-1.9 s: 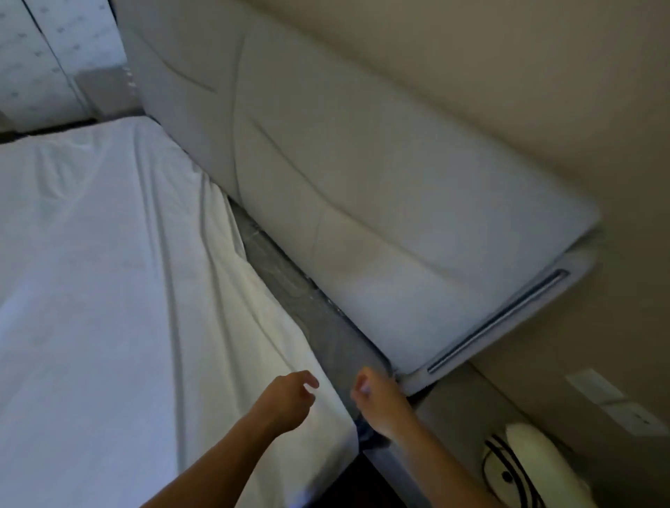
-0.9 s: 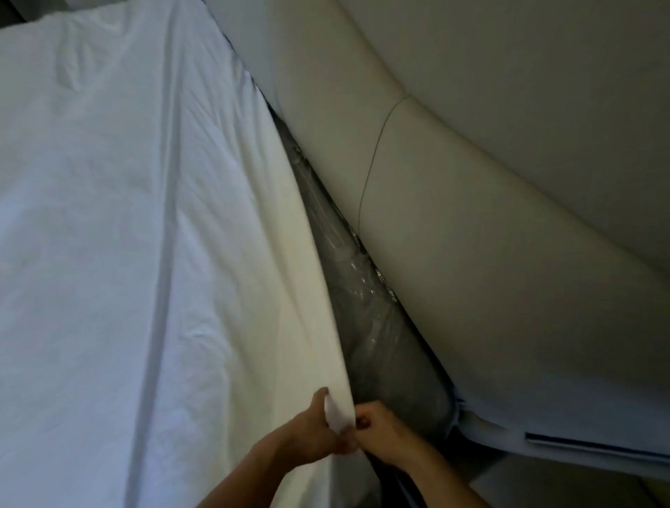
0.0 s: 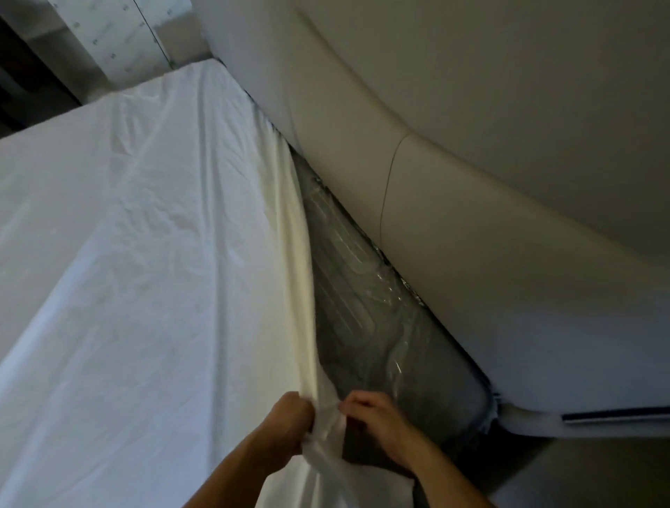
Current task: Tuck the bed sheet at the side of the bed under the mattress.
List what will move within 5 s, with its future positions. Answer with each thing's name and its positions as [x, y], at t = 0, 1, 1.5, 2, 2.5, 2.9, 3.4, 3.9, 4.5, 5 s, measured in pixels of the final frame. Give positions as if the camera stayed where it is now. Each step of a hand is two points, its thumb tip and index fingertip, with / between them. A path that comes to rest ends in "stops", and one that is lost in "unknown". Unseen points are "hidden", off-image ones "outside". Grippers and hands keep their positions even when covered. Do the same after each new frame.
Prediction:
white bed sheet: [157, 283] [231, 278] [281, 301] [307, 314] [299, 282] [267, 214] [324, 269] [273, 204] [224, 157] [217, 155]
left hand: [310, 411]/[317, 411] [375, 393]/[368, 382] [403, 396]/[410, 382] [445, 402]/[446, 389] [446, 376]/[453, 368] [407, 268]/[416, 271] [300, 257]/[316, 241] [264, 211]/[270, 179] [259, 191]/[266, 178] [259, 190]/[265, 180]
right hand: [338, 405]/[338, 417] [403, 370]/[398, 355] [479, 384]/[488, 407] [519, 442]/[516, 421] [473, 418]/[477, 407] [428, 306]/[433, 292] [364, 293]/[392, 280] [305, 219]/[312, 205] [267, 151]/[278, 142] [280, 152]/[287, 145]

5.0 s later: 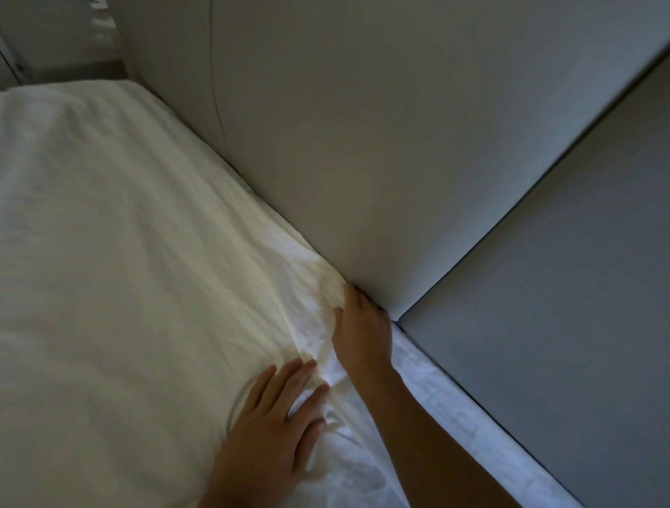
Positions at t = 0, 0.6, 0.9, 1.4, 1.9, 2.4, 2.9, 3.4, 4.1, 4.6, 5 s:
white bed sheet: [167, 304] [183, 303] [188, 295] [194, 300] [176, 300] [226, 327] [327, 439] [347, 431] outside outside outside
left hand: [320, 422]/[325, 388] [320, 422]/[324, 388] [319, 421]/[323, 390] [319, 421]/[324, 390] [321, 421]/[325, 390] [319, 419]/[326, 391] [320, 416]/[317, 396] [454, 433]/[452, 399] [469, 426]/[453, 395] outside outside
right hand: [341, 308]/[349, 287] [329, 321]/[343, 335] [340, 338]/[353, 348] [330, 322]/[344, 293] [348, 285]/[360, 299] [392, 350]/[400, 347] [457, 437]/[466, 409] [453, 419]/[460, 394] outside outside outside

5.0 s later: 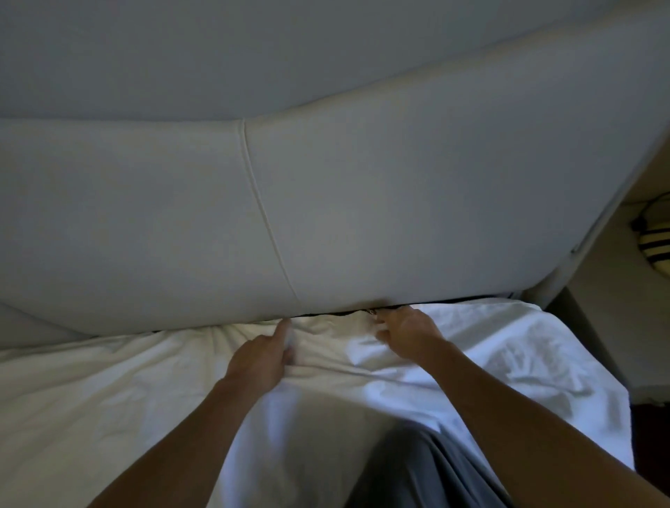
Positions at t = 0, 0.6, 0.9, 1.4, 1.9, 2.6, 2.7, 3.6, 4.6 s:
white bed sheet: [304, 408] [328, 401] [337, 386] [412, 392] [435, 394] [384, 395] [381, 394] [384, 372] [412, 383]
left hand: [283, 351]/[288, 319] [325, 349]/[327, 312] [346, 334]/[328, 312] [422, 339]/[421, 309] [459, 327]/[434, 297] [439, 350]/[441, 338] [454, 361]/[458, 349] [466, 344]/[454, 292] [481, 357]/[463, 314]
right hand: [381, 325]/[380, 314] [377, 324]/[378, 318] [370, 310]/[376, 308] [491, 322]/[490, 301] [501, 299]/[499, 301] [554, 308]/[564, 321] [551, 313]/[556, 320] [530, 325]/[516, 329] [549, 311]/[547, 312]

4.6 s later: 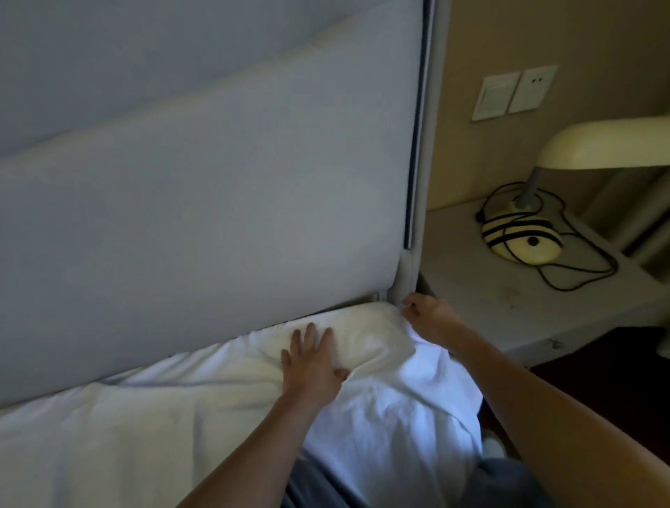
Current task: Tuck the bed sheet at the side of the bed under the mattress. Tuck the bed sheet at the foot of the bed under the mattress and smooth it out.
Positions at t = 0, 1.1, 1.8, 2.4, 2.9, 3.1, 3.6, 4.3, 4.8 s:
white bed sheet: [256, 408] outside outside hidden hidden hidden hidden hidden hidden
left hand: [346, 364]/[330, 324] [363, 388]/[334, 365] outside outside outside unknown
right hand: [404, 307]/[407, 308] [378, 360]/[369, 361] outside outside outside outside unknown

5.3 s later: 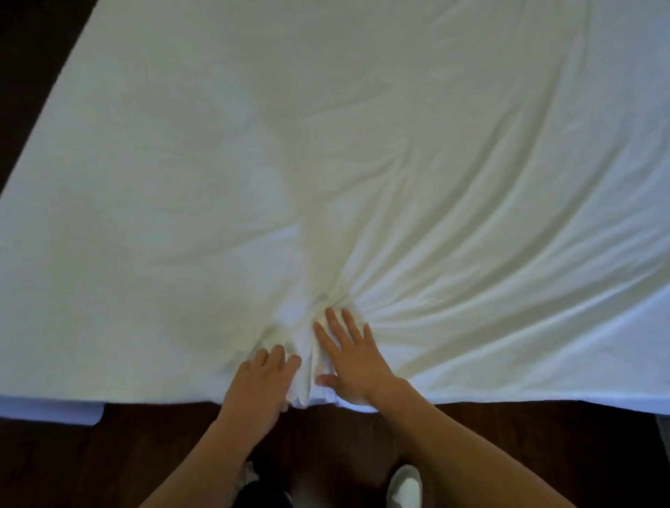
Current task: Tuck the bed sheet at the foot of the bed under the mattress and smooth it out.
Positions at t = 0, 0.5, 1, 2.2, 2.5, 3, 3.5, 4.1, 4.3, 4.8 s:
white bed sheet: [345, 209] [325, 190] [302, 176] [247, 142] [209, 148] [153, 129] [109, 149] [40, 92] [32, 77] [3, 46]
left hand: [278, 394]/[292, 360] [193, 402]/[207, 378] [110, 384]/[118, 324] [34, 220]/[55, 224] [37, 217]/[43, 219] [14, 250]/[46, 236] [38, 282]/[89, 270] outside/[53, 223] [18, 183]/[44, 186] outside
right hand: [318, 374]/[318, 321] [253, 397]/[240, 355] [230, 356]/[256, 302] [85, 291]/[152, 253] [65, 276]/[134, 241] outside/[43, 263] [40, 385]/[66, 391] outside/[19, 263] outside outside

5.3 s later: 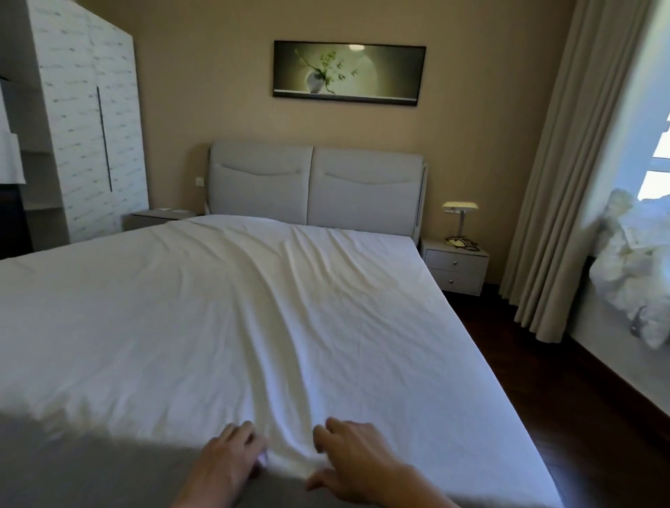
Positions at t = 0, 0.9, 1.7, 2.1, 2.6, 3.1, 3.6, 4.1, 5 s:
white bed sheet: [256, 346] [242, 368] [206, 335] [160, 334] [132, 327] [129, 302] [69, 304] [33, 309] outside
left hand: [256, 466]/[262, 455] [208, 498]/[232, 445] [156, 417]/[163, 414] [102, 424]/[102, 426] [77, 420]/[92, 399] [43, 408]/[50, 404] outside/[4, 394] outside outside
right hand: [309, 477]/[322, 439] [262, 467]/[259, 457] [149, 425]/[180, 419] [126, 418]/[154, 421] [108, 421]/[122, 415] [44, 390]/[93, 375] [0, 370]/[25, 368] outside outside

